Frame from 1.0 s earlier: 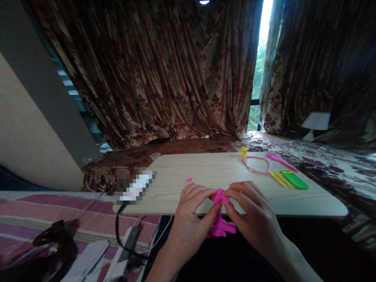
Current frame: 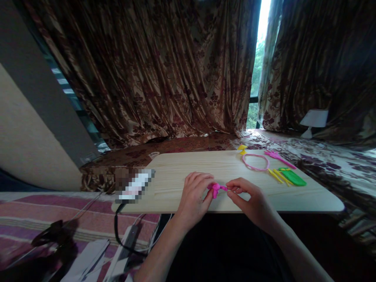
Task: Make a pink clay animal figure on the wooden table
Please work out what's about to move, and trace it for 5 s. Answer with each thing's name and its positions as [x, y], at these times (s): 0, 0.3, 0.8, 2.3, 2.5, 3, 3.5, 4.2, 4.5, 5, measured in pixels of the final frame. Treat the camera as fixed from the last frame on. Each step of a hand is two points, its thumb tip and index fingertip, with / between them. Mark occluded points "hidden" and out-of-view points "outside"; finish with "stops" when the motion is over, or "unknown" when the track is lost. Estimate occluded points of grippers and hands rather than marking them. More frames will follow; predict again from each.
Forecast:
pink clay animal figure: [216, 189] [218, 187] [221, 187] [220, 187] [221, 187] [222, 189] [219, 187] [210, 184] [212, 188] [209, 191]
left hand: [213, 192]/[218, 186] [215, 188]/[221, 183] [219, 189]/[225, 185] [219, 186]/[225, 180] [219, 186]/[226, 180] [222, 188]/[226, 187] [213, 188]/[216, 179] [212, 190]/[215, 192] [212, 194]/[215, 193] [209, 191]/[215, 191]
right hand: [229, 194]/[226, 189] [228, 191]/[223, 183] [222, 193]/[221, 185] [229, 189]/[224, 185] [229, 190]/[223, 187] [225, 189]/[224, 184] [225, 193]/[225, 185] [224, 202]/[218, 194] [225, 204]/[219, 190] [225, 206]/[217, 192]

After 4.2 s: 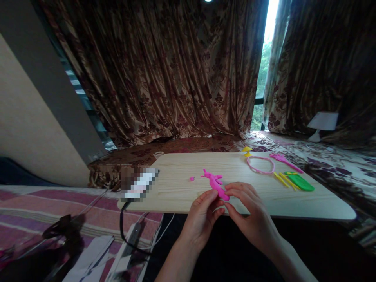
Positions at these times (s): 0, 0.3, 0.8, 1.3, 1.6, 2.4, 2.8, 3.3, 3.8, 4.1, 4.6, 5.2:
pink clay animal figure: [216, 185] [219, 188] [215, 191] [227, 182] [229, 192] [229, 203] [230, 201] [227, 191] [225, 186] [221, 183] [217, 183] [216, 186]
left hand: [217, 191]/[221, 193] [218, 195]/[221, 194] [215, 191]/[221, 192] [220, 200]/[226, 199] [215, 202]/[210, 179] [226, 207]/[233, 197] [223, 204]/[230, 198] [222, 193]/[225, 189] [221, 187]/[226, 185] [202, 185]/[205, 181] [214, 189]/[212, 189] [212, 190]/[212, 191]
right hand: [229, 203]/[224, 194] [231, 205]/[226, 190] [231, 207]/[224, 193] [241, 194]/[237, 181] [245, 197]/[238, 190] [236, 206]/[230, 198] [237, 205]/[231, 194] [246, 187]/[238, 183] [226, 192]/[223, 186] [227, 188]/[223, 184] [224, 189]/[219, 186] [224, 190]/[219, 186]

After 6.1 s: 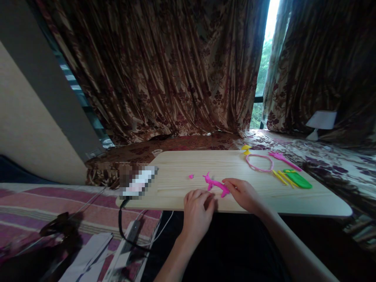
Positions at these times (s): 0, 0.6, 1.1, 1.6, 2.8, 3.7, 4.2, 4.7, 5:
pink clay animal figure: [217, 185] [214, 184] [214, 185] [214, 185] [214, 186] [213, 195] [222, 212] [224, 215] [227, 218]
left hand: [213, 200]/[215, 196] [218, 196]/[220, 196] [214, 197]/[217, 194] [217, 198]/[219, 192] [200, 192]/[203, 192] [212, 200]/[214, 191] [219, 215]/[225, 201] [221, 220]/[225, 207] [228, 226]/[228, 209]
right hand: [226, 184]/[220, 185] [226, 192]/[219, 185] [220, 194]/[217, 188] [225, 195]/[219, 187] [220, 183]/[217, 181] [233, 203]/[230, 193] [234, 213]/[233, 209] [235, 216]/[230, 210] [240, 213]/[228, 212]

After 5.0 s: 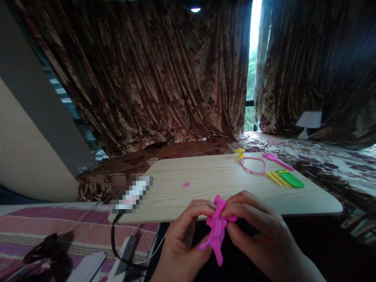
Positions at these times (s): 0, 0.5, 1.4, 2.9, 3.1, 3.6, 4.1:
pink clay animal figure: [217, 227] [211, 221] [215, 231] [211, 178] [214, 178] [214, 181] [208, 182]
left hand: [219, 235]/[218, 218] [207, 223]/[212, 211] [211, 234]/[219, 220] [212, 178]/[211, 177] [214, 178]/[214, 174] [214, 183]/[215, 177] [206, 174]/[207, 169]
right hand: [229, 221]/[217, 221] [232, 234]/[217, 213] [233, 236]/[219, 222] [237, 188]/[234, 190] stops

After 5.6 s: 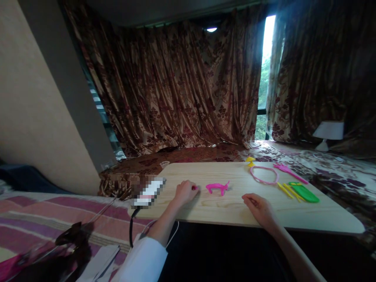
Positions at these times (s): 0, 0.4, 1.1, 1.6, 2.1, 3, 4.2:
small pink clay piece: [194, 188] [229, 213] [229, 221] [226, 223] [232, 221] [235, 222] [231, 223]
left hand: [202, 188]/[201, 184] [229, 213]/[233, 213] [227, 215]/[229, 223] [226, 217]/[231, 226] [227, 217]/[232, 229] [230, 223]/[234, 223] [231, 227]/[234, 223]
right hand: [245, 199]/[242, 200] [231, 219]/[226, 206] [230, 223]/[224, 221] [230, 221]/[228, 230] [231, 226]/[226, 224] [234, 225]/[229, 219] [233, 225]/[228, 220]

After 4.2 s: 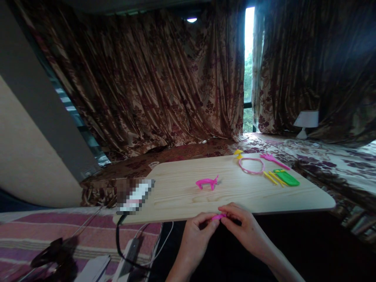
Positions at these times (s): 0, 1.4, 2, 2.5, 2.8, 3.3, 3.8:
pink clay animal figure: [207, 183] [207, 183] [207, 183] [209, 183] [210, 180] [208, 174] [215, 186]
small pink clay piece: [218, 217] [219, 217] [218, 217] [234, 192] [236, 191] [231, 194] [231, 194]
left hand: [219, 220]/[223, 216] [217, 219]/[220, 223] [217, 219]/[219, 221] [207, 181]/[206, 176] [210, 178]/[210, 173] [209, 177]/[213, 172] [217, 185]/[225, 177]
right hand: [222, 218]/[217, 214] [222, 219]/[218, 220] [222, 219]/[217, 217] [237, 195]/[235, 196] [238, 193]/[235, 194] [232, 188]/[228, 180] [225, 183]/[219, 172]

